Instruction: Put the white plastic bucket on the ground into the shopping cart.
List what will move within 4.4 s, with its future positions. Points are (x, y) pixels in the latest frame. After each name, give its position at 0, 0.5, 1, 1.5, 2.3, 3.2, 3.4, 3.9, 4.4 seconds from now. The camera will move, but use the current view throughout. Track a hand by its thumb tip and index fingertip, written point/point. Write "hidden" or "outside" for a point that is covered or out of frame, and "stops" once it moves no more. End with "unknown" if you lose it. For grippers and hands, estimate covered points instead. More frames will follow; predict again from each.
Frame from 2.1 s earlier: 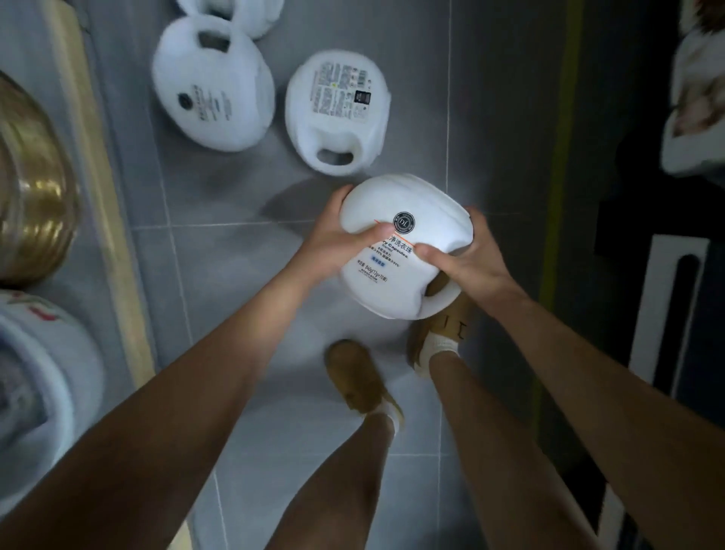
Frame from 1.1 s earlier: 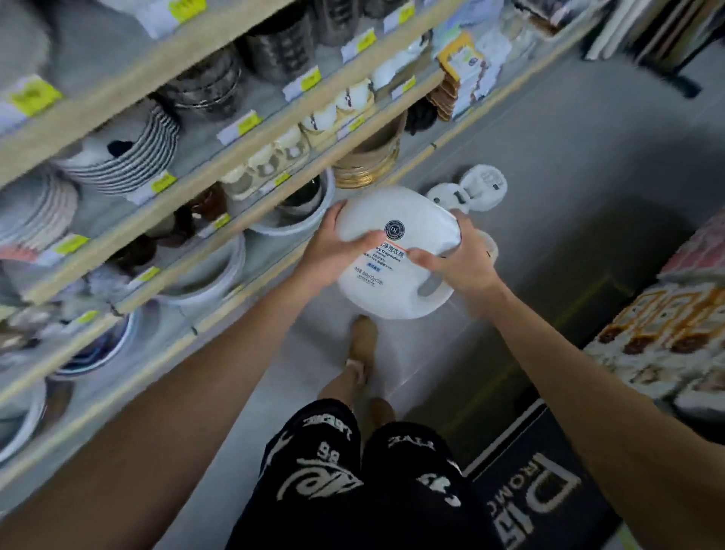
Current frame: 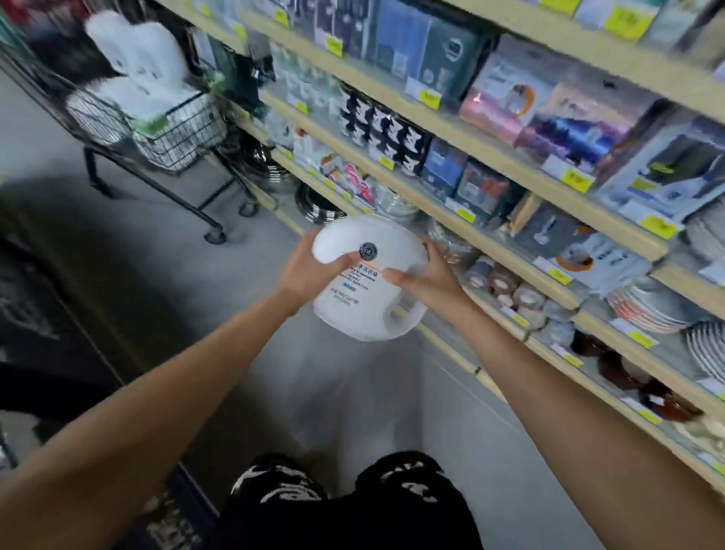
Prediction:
white plastic bucket with handle: (369, 278) (260, 162) (194, 91) (147, 58) (163, 55) (168, 55) (169, 59) (169, 59) hidden
left hand: (363, 252)/(334, 233) (239, 132)/(218, 136) (173, 68)/(151, 77) (124, 32)/(105, 38) (140, 31)/(136, 50) (150, 43)/(143, 49) (152, 33)/(146, 29) (240, 34)/(251, 33) (384, 159)/(397, 157)
right hand: (383, 273)/(409, 240) (266, 151)/(280, 129) (194, 73)/(202, 61) (147, 41)/(162, 31) (174, 62)/(165, 38) (177, 58)/(180, 42) (168, 39)/(179, 32) (259, 60)/(268, 52) (409, 177)/(416, 180)

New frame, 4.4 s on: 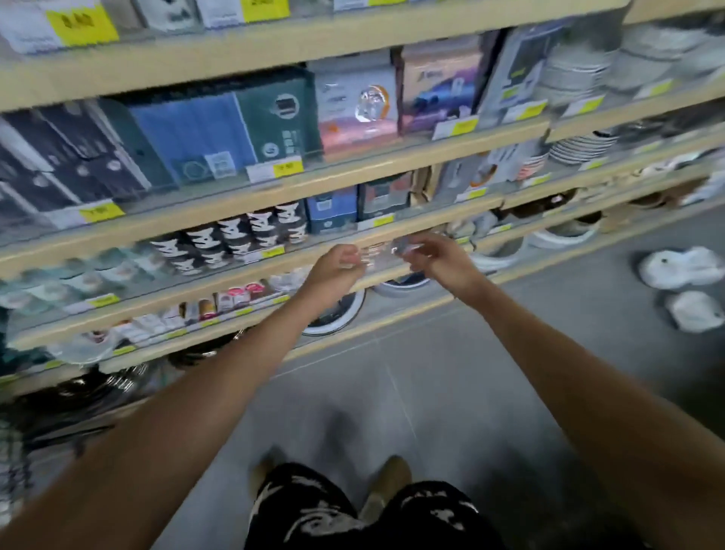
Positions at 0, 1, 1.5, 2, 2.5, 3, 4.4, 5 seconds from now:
white plastic bucket with handle: (694, 311) (694, 311) (694, 311) (694, 311) (694, 311) (694, 311) outside outside
left hand: (364, 267)/(361, 250) outside outside outside outside outside outside outside
right hand: (409, 257)/(408, 251) outside outside outside outside outside outside outside

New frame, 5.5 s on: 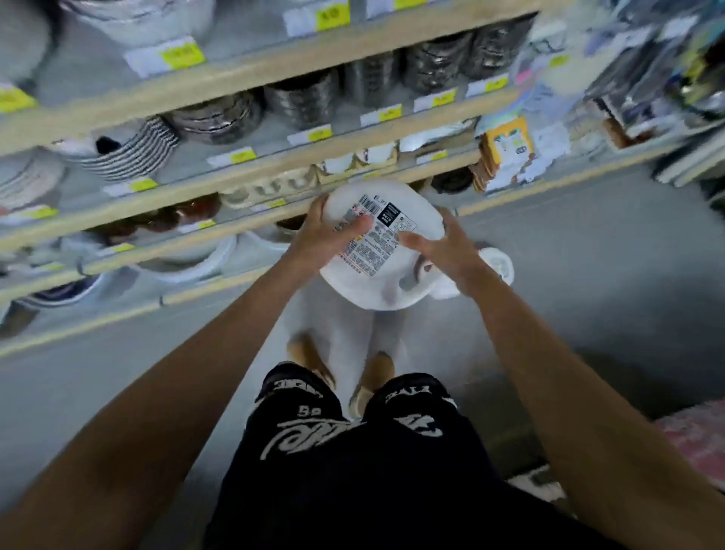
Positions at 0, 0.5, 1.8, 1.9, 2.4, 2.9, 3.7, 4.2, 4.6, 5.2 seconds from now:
white plastic bucket with handle: (381, 244) (86, 319) outside outside outside outside outside outside outside outside
left hand: (375, 217)/(341, 196) outside outside outside outside outside outside outside outside outside
right hand: (398, 235)/(419, 211) (20, 338)/(36, 277) outside outside outside outside outside outside outside outside

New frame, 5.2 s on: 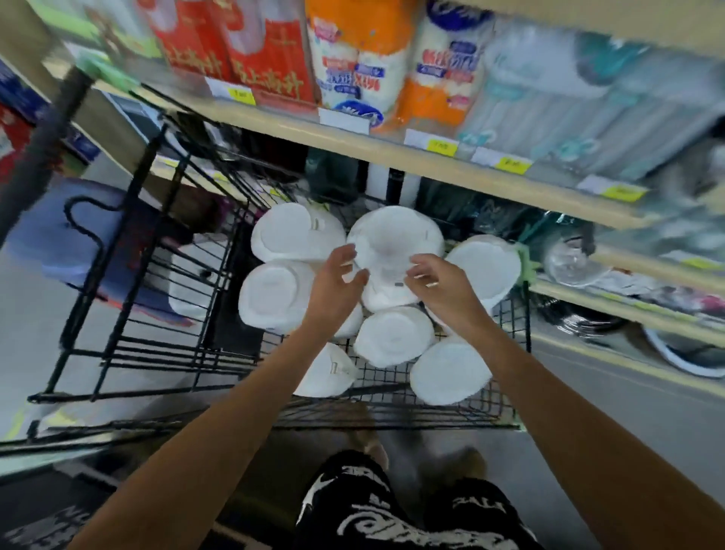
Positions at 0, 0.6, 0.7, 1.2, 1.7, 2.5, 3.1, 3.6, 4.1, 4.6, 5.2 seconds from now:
left hand: (365, 271)/(353, 248) outside outside outside outside outside outside outside outside outside outside
right hand: (405, 277)/(406, 260) outside outside outside outside outside outside outside outside outside outside

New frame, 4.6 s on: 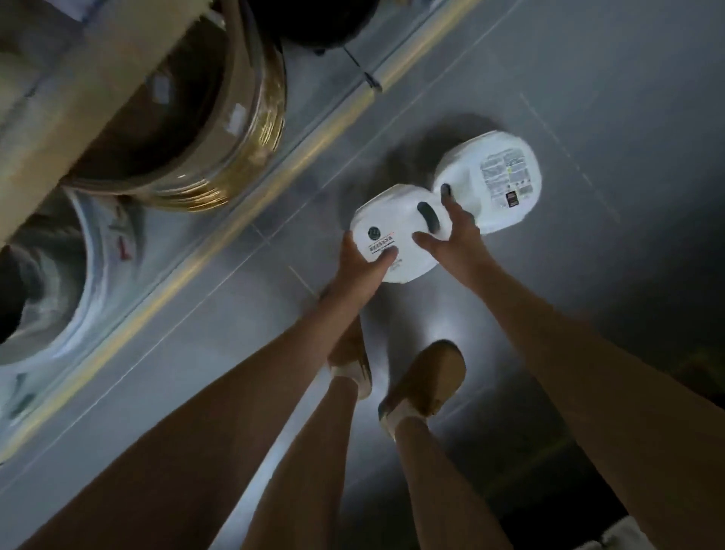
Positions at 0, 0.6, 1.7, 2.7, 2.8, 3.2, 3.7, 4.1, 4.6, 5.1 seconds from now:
white plastic bucket with handle: (399, 232) (382, 243) (368, 286) hidden hidden hidden hidden hidden outside outside
left hand: (396, 249)/(362, 231) (375, 240)/(345, 231) (340, 290)/(283, 247) unknown
right hand: (409, 231)/(437, 193) (380, 250)/(422, 207) (362, 305)/(433, 210) unknown

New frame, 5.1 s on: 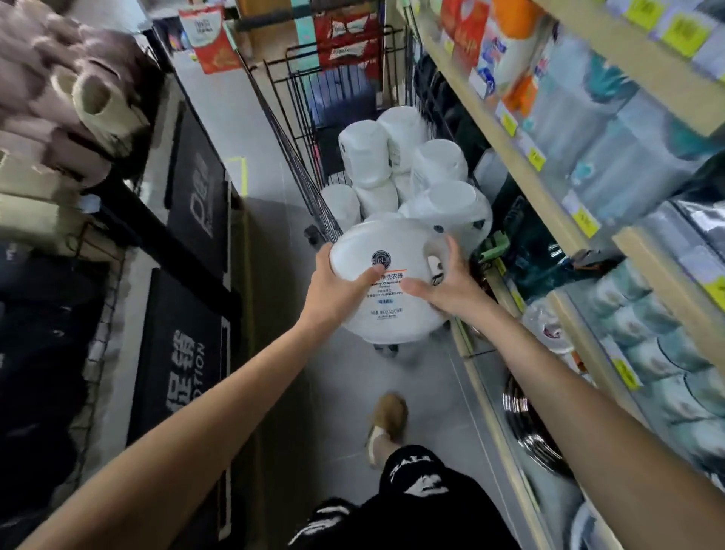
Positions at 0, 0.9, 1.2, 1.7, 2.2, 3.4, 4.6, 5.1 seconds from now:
white plastic bucket with handle: (389, 281) (371, 164) (373, 166) (381, 169) (380, 160) hidden hidden hidden
left hand: (385, 265)/(343, 242) (366, 154)/(357, 149) (366, 162)/(361, 159) (378, 163)/(368, 162) (387, 157)/(390, 150) outside unknown
right hand: (400, 281)/(445, 232) (374, 178)/(408, 152) (373, 185)/(405, 156) (382, 197)/(415, 167) (394, 163)/(413, 159) outside unknown

